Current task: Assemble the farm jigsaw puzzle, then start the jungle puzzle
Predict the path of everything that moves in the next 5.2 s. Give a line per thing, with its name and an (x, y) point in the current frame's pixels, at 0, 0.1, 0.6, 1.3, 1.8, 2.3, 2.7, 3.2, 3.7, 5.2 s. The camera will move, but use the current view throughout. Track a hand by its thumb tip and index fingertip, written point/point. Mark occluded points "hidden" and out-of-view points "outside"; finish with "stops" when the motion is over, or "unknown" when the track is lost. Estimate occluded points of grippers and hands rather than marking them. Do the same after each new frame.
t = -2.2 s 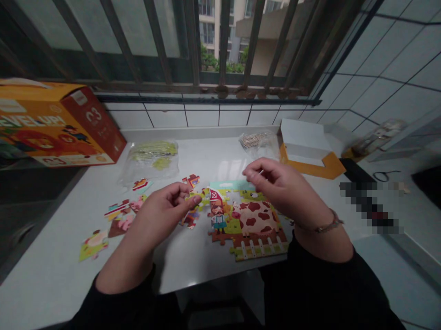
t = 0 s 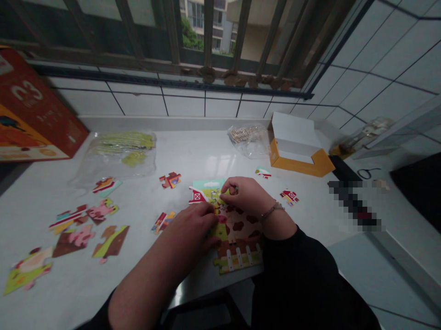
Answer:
green sheep puzzle piece: (218, 197) (218, 197) (217, 188) stops
barn roof and sky puzzle piece: (105, 186) (105, 186) (105, 186) (105, 186) (105, 186) (105, 186) (105, 186) (105, 187) (113, 195) (177, 178)
left hand: (213, 239)/(216, 227) (213, 238)/(215, 227) (216, 242)/(218, 222) (231, 271)/(232, 212) (230, 258)/(232, 213) (225, 247)/(228, 213) (174, 209)/(174, 191) (99, 204)/(101, 189) (122, 199)/(111, 197) (182, 182)/(170, 177)
right hand: (224, 197)/(225, 196) (223, 197)/(225, 195) (238, 180)/(233, 181) (286, 198)/(287, 194) (276, 211)/(280, 203) (274, 191)/(275, 186) (264, 179)/(264, 173) stops

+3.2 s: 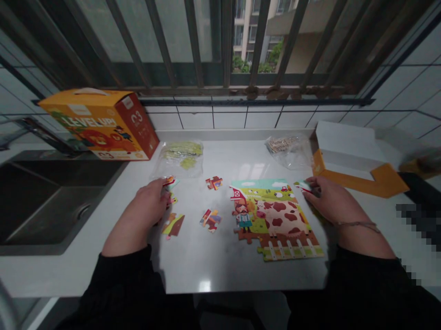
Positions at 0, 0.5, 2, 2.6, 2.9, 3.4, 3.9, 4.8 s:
barn roof and sky puzzle piece: (169, 182) (173, 188) (221, 180) (226, 183) (224, 183) (232, 186) (230, 186) (227, 186)
tree and roof corner puzzle piece: (302, 186) (303, 186) (302, 185) (302, 185) (303, 185) (303, 183) (251, 193) (215, 185)
left hand: (167, 193)/(167, 183) (180, 192)/(172, 189) (226, 183)/(216, 178) (227, 180)/(215, 189) (230, 183)/(221, 178) (232, 186)/(232, 189) (251, 204)/(249, 185) (215, 190)/(213, 181)
right hand: (305, 192)/(306, 184) (305, 192)/(306, 183) (304, 193)/(305, 183) (305, 193)/(305, 183) (305, 193)/(305, 184) (304, 190)/(307, 178) (253, 202)/(248, 181) (258, 194)/(255, 183)

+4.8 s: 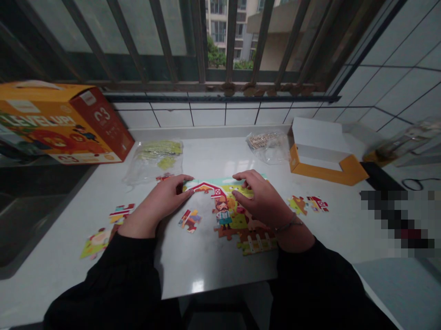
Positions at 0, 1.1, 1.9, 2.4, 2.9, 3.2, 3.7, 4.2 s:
red striped hayloft puzzle piece: (122, 213) (122, 213) (125, 209) (127, 206) (206, 193) (205, 192) (209, 192) (209, 191)
left hand: (194, 190)/(193, 181) (115, 218)/(124, 209) unknown
right hand: (236, 191)/(233, 180) (244, 184)/(241, 179) (242, 184)/(239, 181) (242, 186)/(238, 184) (237, 189)/(234, 187) (237, 190)/(233, 187) (237, 190)/(233, 188) (237, 191)/(234, 191)

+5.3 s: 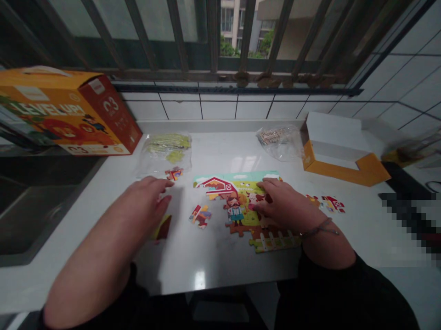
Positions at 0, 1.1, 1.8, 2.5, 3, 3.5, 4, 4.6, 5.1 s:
barn wall and hay puzzle piece: (201, 216) (211, 212) (220, 203) (206, 205) (204, 207) (201, 208) stops
barn door puzzle piece: (174, 173) (174, 173) (174, 173) (174, 173) (174, 173) (174, 173) (185, 185) (187, 195) (183, 195)
left hand: (166, 199)/(173, 190) (210, 217)/(207, 212) (219, 209)/(216, 207) (203, 208)/(199, 207) (202, 209)/(201, 206) (201, 209)/(198, 203) (184, 190)/(186, 186) (192, 196)/(184, 194) (189, 197)/(181, 191)
right hand: (256, 204)/(257, 193) (254, 193)/(258, 186) stops

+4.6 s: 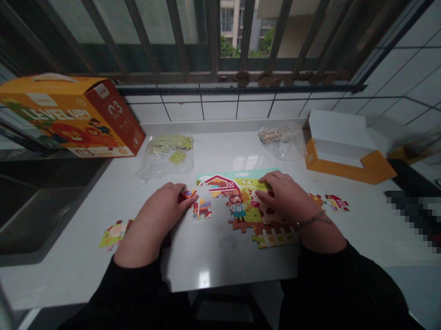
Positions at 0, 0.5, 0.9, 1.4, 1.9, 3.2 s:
barn door puzzle piece: (189, 195) (186, 195) (183, 197) (216, 203) (219, 200) (218, 200)
left hand: (194, 196)/(187, 194) (191, 197)/(183, 191) (190, 195)/(184, 195) (213, 199)/(212, 199) (208, 197)/(209, 203) (213, 210)/(214, 207)
right hand: (259, 191)/(260, 185) (259, 191)/(260, 185) (259, 191)/(260, 185) (226, 216)/(223, 202) (227, 213)/(230, 207) (226, 209)/(225, 209)

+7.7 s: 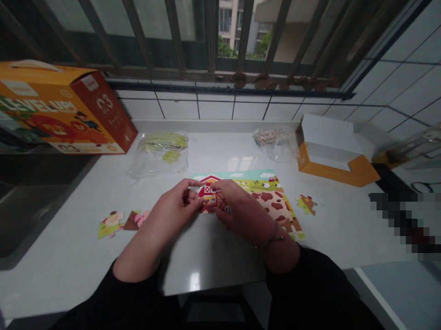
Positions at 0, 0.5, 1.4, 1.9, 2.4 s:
red barn window puzzle piece: (208, 194) (201, 192) (197, 188) (197, 187) (196, 191)
left hand: (203, 199)/(203, 188) (195, 197)/(199, 186) (195, 203)/(205, 197) (195, 203)/(205, 197) (133, 227)/(139, 218)
right hand: (215, 206)/(206, 191) (217, 203)/(209, 196) (217, 206)/(213, 204) (218, 205)/(214, 206) (220, 201)/(217, 202)

